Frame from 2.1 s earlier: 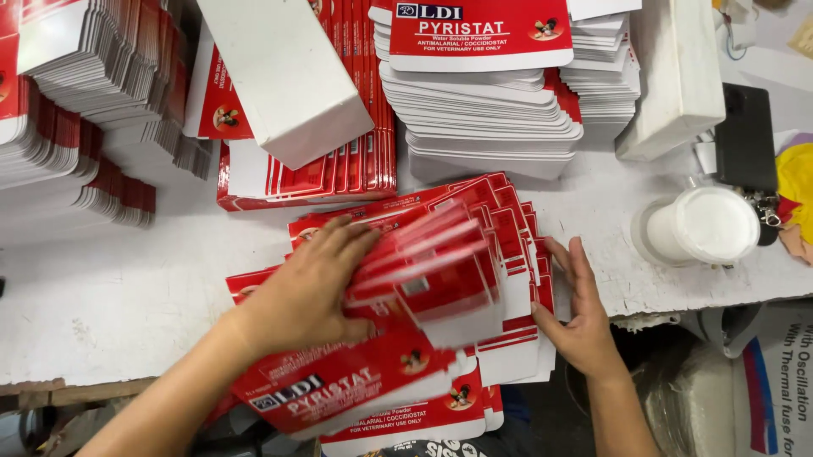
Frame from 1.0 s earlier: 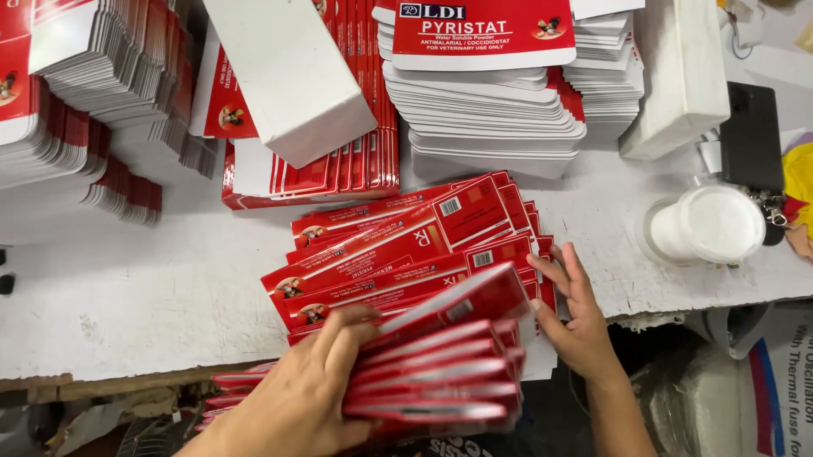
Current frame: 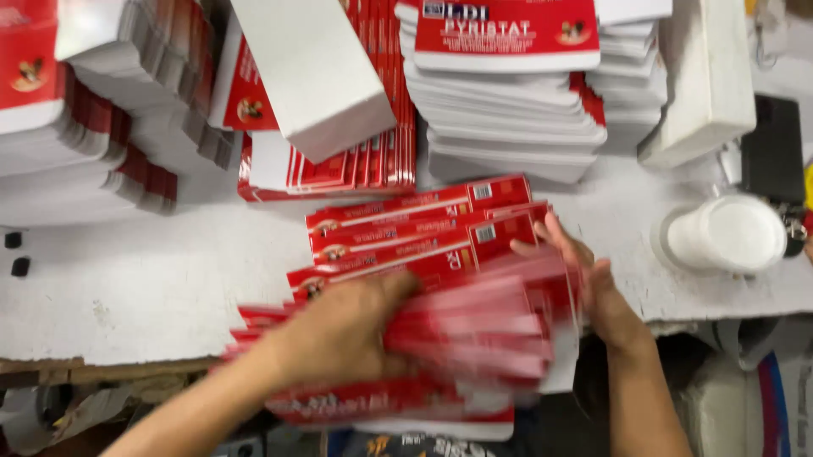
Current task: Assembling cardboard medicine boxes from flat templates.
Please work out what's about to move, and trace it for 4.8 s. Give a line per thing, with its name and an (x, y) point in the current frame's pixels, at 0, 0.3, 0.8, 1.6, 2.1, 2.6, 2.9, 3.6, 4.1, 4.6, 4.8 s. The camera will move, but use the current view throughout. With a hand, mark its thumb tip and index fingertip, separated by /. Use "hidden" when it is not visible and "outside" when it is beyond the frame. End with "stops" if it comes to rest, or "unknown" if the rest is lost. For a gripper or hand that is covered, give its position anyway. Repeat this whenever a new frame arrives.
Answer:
thick bundle of flat red cartons: (419, 343) (395, 318) (378, 328) (429, 368) (421, 367) (274, 252) (354, 187) (547, 419) (458, 198) (441, 411) (443, 348)
left hand: (409, 365)/(408, 284) (401, 314)/(397, 232) (344, 355)/(353, 270) (427, 401)/(449, 280) (411, 387)/(417, 306) (209, 290)/(224, 255) (339, 309)/(288, 226) (460, 423)/(389, 311) (410, 339)/(359, 264) (371, 415)/(438, 306) (383, 379)/(433, 245)
right hand: (608, 256)/(551, 215) (561, 299)/(586, 230) (558, 299)/(582, 239) (651, 301)/(617, 232) (591, 269)/(557, 215) (495, 263)/(522, 220) (586, 226)/(571, 200) (713, 341)/(711, 271) (560, 311)/(540, 267) (733, 340)/(665, 247) (623, 445)/(727, 312)

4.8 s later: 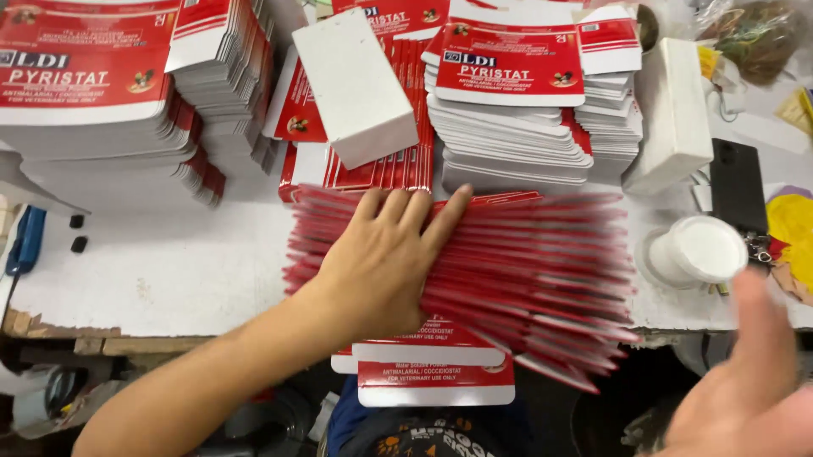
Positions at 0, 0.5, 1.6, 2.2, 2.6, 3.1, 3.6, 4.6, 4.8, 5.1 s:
thick bundle of flat red cartons: (464, 273) (465, 264) (470, 278) (521, 304) (490, 317) (489, 268) (485, 255) (482, 296) (466, 311) (463, 310)
left hand: (413, 303)/(462, 188) (410, 324)/(454, 197) (356, 307)/(352, 204) (387, 357)/(310, 232) (384, 359)/(387, 246) (410, 288)/(416, 200) (408, 294)/(402, 195) (351, 328)/(357, 219) (350, 351)/(305, 225) (375, 367)/(282, 259)
right hand: (599, 337)/(670, 234) (502, 327)/(524, 195) (581, 341)/(609, 220) (603, 350)/(707, 257) (600, 374)/(621, 250) (531, 312)/(577, 208) (560, 319)/(597, 192) (592, 362)/(622, 237) (592, 374)/(666, 252) (597, 362)/(671, 264)

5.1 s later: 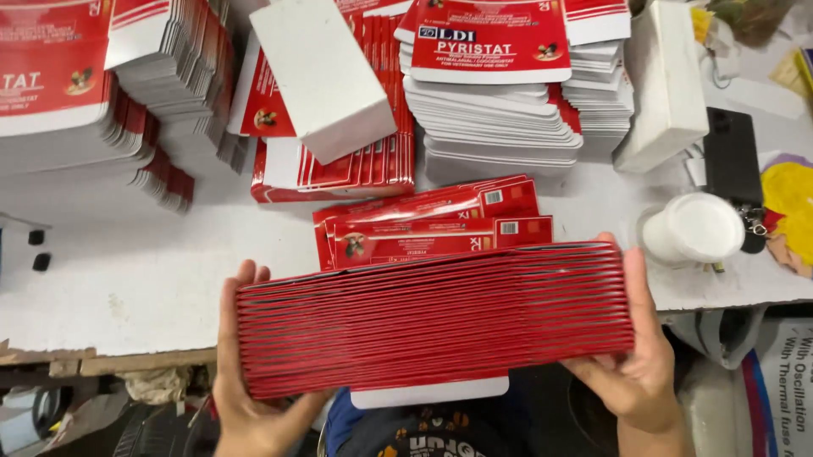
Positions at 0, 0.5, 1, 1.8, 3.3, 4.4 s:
thick bundle of flat red cartons: (432, 320) (461, 319) (447, 293) (433, 259) (438, 277) (442, 294)
left hand: (345, 388)/(233, 284) (349, 370)/(339, 261) (373, 346)/(383, 257) (388, 318)/(366, 231) (383, 328)/(373, 232) (379, 344)/(381, 260)
right hand: (572, 358)/(637, 254) (562, 344)/(645, 225) (560, 329)/(631, 262) (578, 317)/(691, 319) (699, 350)/(757, 336) (506, 344)/(508, 218)

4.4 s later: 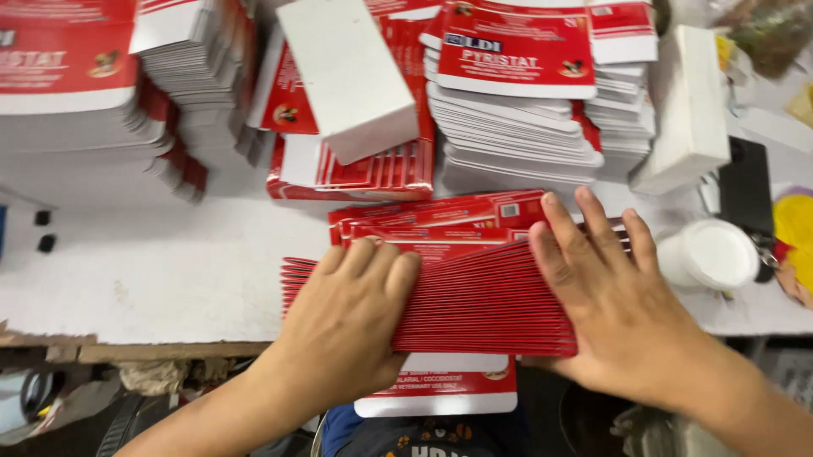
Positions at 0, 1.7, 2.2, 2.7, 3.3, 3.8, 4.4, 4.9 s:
thick bundle of flat red cartons: (464, 298) hidden (488, 350) (452, 336) (453, 295) (314, 167) (26, 269) (48, 240)
white rectangular block: (348, 76) (348, 76) (348, 76) (348, 76) (348, 76) (348, 76) (348, 76) (329, 80)
left hand: (394, 343)/(403, 258) (253, 363)/(215, 278) (267, 352)/(237, 269) (386, 417)/(404, 278) (368, 326)/(368, 239) (244, 289)/(218, 247) (56, 372)/(45, 338) (73, 332)/(81, 303)

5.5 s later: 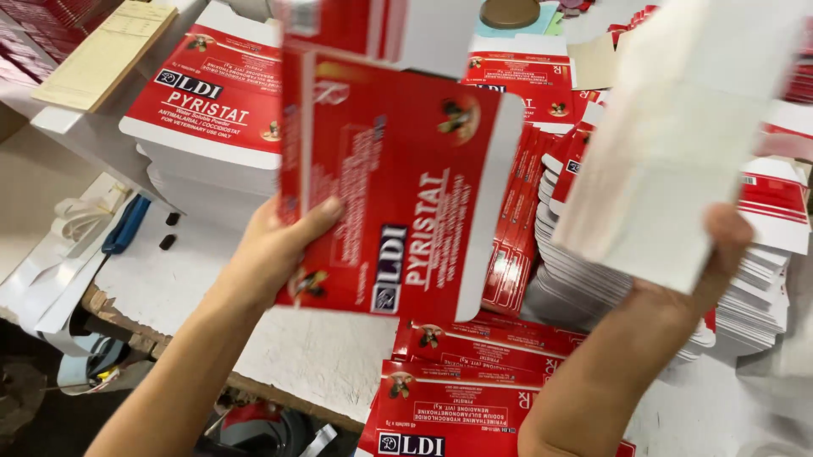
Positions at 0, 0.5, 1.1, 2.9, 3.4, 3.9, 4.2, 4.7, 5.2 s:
thick bundle of flat red cartons: (387, 159) (448, 170) (475, 176) (459, 214) stops
thin bundle of flat red cartons: (476, 394) (476, 394) (476, 394) (516, 391) (525, 415) (510, 440) (510, 449) (503, 436) (528, 421)
white rectangular block: (680, 140) (759, 277) (697, 181) (493, 168) stops
left hand: (333, 204)/(337, 196) (422, 167)/(405, 188) (457, 178)/(417, 138) (499, 406)/(493, 302) (499, 416)/(525, 323) (474, 455)/(501, 372) outside/(494, 416) (495, 434)/(524, 346) (494, 442)/(503, 379)
right hand: (629, 185)/(653, 130) (649, 191)/(703, 138) (632, 185)/(736, 133) (789, 384)/outside outside outside/(686, 450) outside/(692, 408) outside/(692, 456) outside/(705, 443)

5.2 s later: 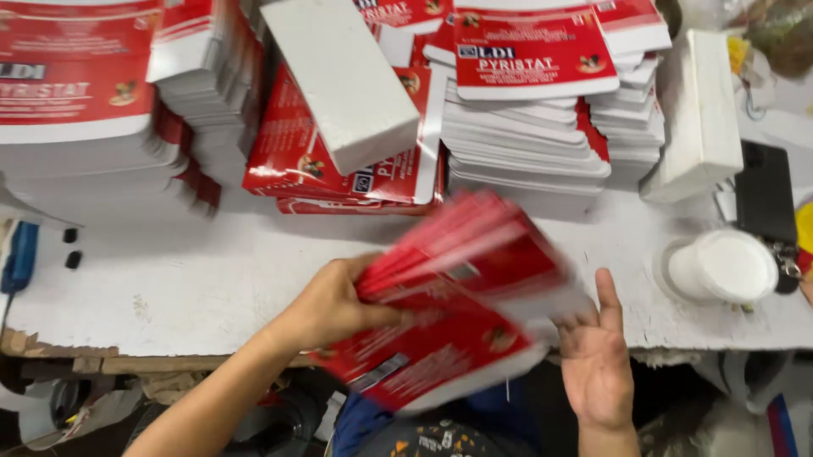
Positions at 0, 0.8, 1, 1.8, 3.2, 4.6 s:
thin bundle of flat red cartons: (445, 305) (502, 198) (452, 278) (446, 305) (464, 341) (465, 348)
left hand: (410, 329)/(415, 278) (431, 285)/(398, 250) (415, 309)/(409, 253) (375, 322)/(336, 286) (308, 341)/(324, 322) (309, 328)/(323, 325)
right hand: (628, 328)/(598, 268) (616, 271)/(613, 245) (704, 305)/(771, 226) (529, 343)/(529, 283) (573, 393)/(698, 310) (585, 356)/(678, 279)

